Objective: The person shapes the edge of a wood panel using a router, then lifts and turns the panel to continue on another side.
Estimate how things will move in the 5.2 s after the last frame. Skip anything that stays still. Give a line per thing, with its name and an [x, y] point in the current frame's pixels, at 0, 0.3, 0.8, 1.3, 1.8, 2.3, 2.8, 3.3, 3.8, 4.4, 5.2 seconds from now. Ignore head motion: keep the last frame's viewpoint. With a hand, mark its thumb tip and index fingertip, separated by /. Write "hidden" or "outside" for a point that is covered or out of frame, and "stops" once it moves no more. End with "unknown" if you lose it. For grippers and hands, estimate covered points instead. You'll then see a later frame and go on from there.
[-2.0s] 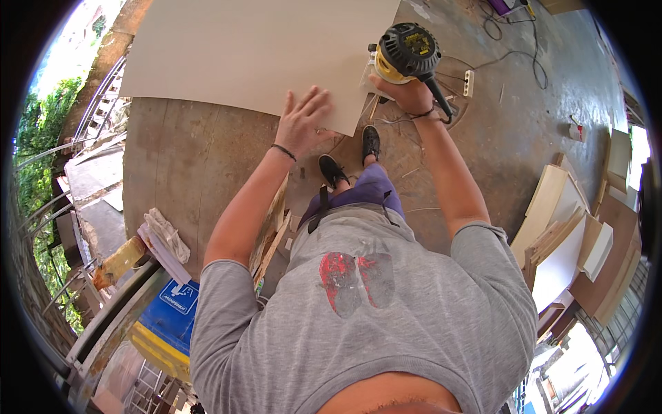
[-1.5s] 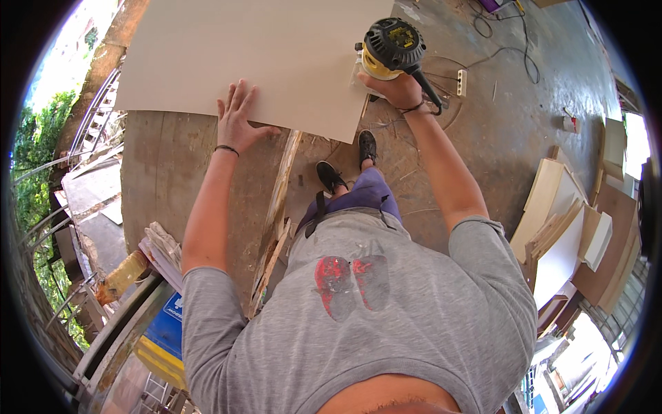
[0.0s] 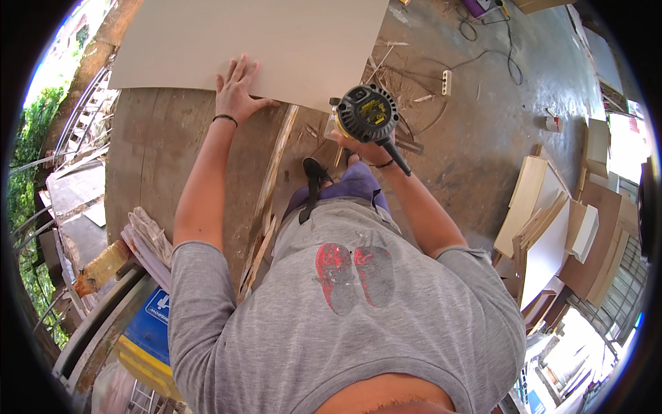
yellow and black trim router: [363, 116] [391, 138] [420, 131] [363, 112] [385, 67] [393, 25] outside outside outside outside outside
left hand: [271, 103]/[255, 61] [302, 101]/[288, 68] [341, 117]/[335, 86] [290, 65]/[269, 48] [293, 68]/[273, 48] [288, 76]/[269, 55] [283, 82]/[266, 61] [277, 92]/[261, 68] [274, 99]/[257, 74] unknown
right hand: [336, 139]/[343, 123] [359, 149]/[370, 127] [380, 139]/[395, 119] [336, 127]/[344, 112] [350, 90]/[359, 71] [363, 45]/[373, 28] [377, 6]/outside outside outside outside outside

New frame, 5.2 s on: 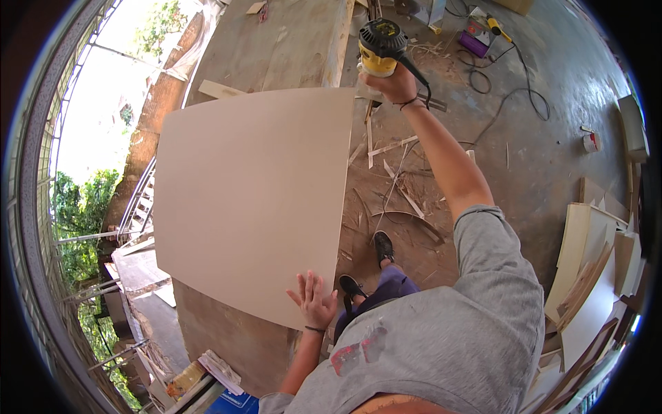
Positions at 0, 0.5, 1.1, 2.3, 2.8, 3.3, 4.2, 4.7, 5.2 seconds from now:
yellow and black trim router: [381, 49] [354, 83] [355, 165] [339, 323] [430, 321] [458, 319] [479, 314] [478, 310] [470, 309]
large beige wood panel: [253, 197] [253, 197] [253, 197] [253, 197] [251, 191] [259, 200] [260, 200] [262, 197] [262, 165]
left hand: [333, 294]/[319, 277] [293, 306]/[271, 297] [284, 294]/[257, 286] [281, 279]/[260, 265] [340, 292]/[320, 270] [304, 328]/[294, 311] [227, 326]/[209, 318] [217, 309]/[222, 325] [187, 263]/[185, 278]
right hand: [361, 76]/[372, 55] [342, 117]/[352, 94] [337, 199]/[344, 177] [327, 335]/[330, 315] [399, 324]/[416, 313] [429, 317]/[451, 307] [447, 312]/[469, 302] [449, 308]/[473, 297] [438, 310]/[460, 297]

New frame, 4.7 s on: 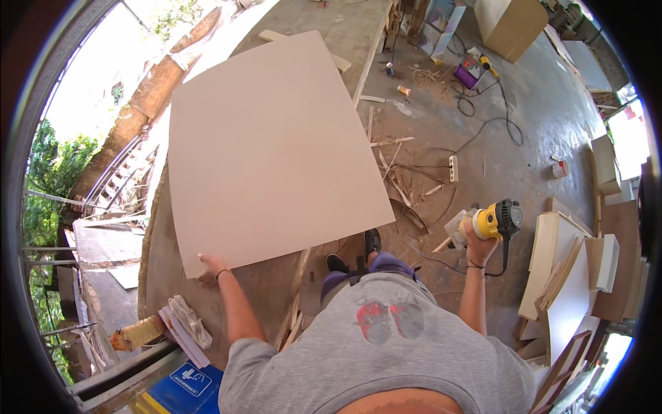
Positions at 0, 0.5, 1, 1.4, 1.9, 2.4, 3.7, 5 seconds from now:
yellow and black trim router: [491, 221] [488, 209] [452, 194] [408, 172] [374, 157] [367, 157] [362, 211] [389, 209]
large beige wood panel: [271, 153] [270, 133] [276, 137] [270, 155] [270, 170] stops
left hand: [199, 254]/[197, 281] [174, 204]/[163, 225] [243, 201]/[215, 213] [235, 198]/[211, 204] [242, 191]/[220, 196] [244, 191]/[222, 195] [243, 189]/[224, 195] [264, 201]/[233, 200]
right hand: [466, 223]/[484, 212] [461, 215]/[477, 203] [426, 209]/[438, 192] [381, 197]/[384, 178] [353, 185]/[359, 166] [346, 184]/[351, 165] [337, 233]/[344, 216] [357, 233]/[362, 214]

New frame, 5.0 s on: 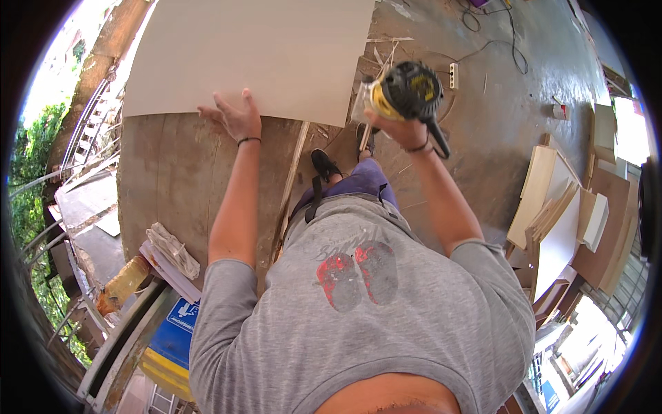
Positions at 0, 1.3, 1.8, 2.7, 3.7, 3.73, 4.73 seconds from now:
yellow and black trim router: [403, 93] [364, 144] [364, 103] [375, 31] outside outside outside
large beige wood panel: [248, 54] [254, 45] [253, 37] [261, 37] [263, 22] [262, 21] [265, 16]
left hand: [248, 90]/[210, 95] [250, 96]/[212, 110] [250, 98]/[213, 110] [249, 109]/[214, 118] [238, 133]/[209, 139] [238, 134]/[209, 140] [236, 154]/[207, 172]
right hand: [364, 118]/[371, 96] [340, 160]/[346, 129] [337, 128]/[344, 105] [352, 57]/[356, 38] outside outside outside

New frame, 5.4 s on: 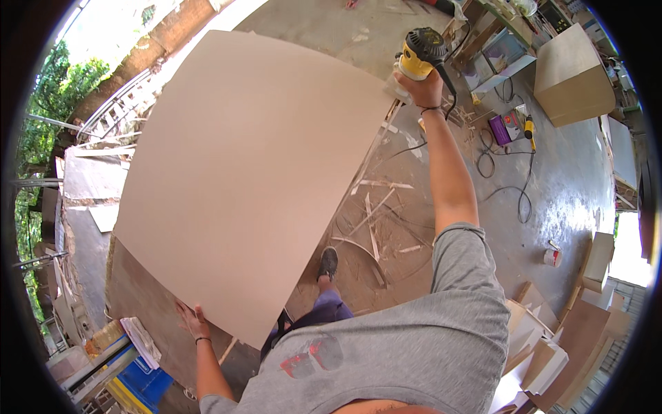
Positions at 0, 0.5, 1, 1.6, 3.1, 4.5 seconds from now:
yellow and black trim router: [420, 55] [465, 117] [474, 226] [361, 217] [442, 84] [371, 201]
left hand: [198, 305]/[176, 300] [258, 293]/[220, 276] [289, 270]/[288, 238] [285, 241]/[269, 214] [262, 198]/[239, 175] [236, 258]/[227, 239]
right hand: [396, 74]/[412, 59] [437, 119]/[451, 110] [445, 225]/[461, 215] [331, 236]/[352, 208] [413, 99]/[433, 86] [337, 217]/[354, 202]

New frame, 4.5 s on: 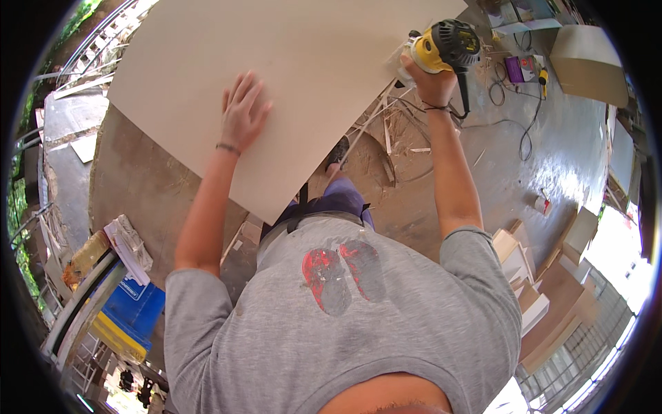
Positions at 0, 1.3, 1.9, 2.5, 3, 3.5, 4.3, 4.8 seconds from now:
yellow and black trim router: [441, 49] [289, 215] [349, 243] [410, 277] [417, 281] [427, 298] [440, 252] [396, 180]
large beige wood panel: [269, 78] [239, 83] [254, 53] [253, 58] [269, 45] [261, 36] [259, 27] [251, 67]
left hand: [268, 104]/[259, 83] [236, 149]/[207, 139] [294, 193]/[284, 156] [192, 203]/[197, 175] [152, 137]/[134, 145] [138, 96]/[117, 103] [182, 90]/[180, 89] [255, 172]/[228, 147]
right hand: [403, 58]/[421, 48] [269, 224]/[285, 200] [314, 236]/[334, 229] [391, 260]/[411, 263] [396, 265]/[416, 267] [404, 279]/[423, 282] [410, 245]/[432, 239] [358, 190]/[370, 175]

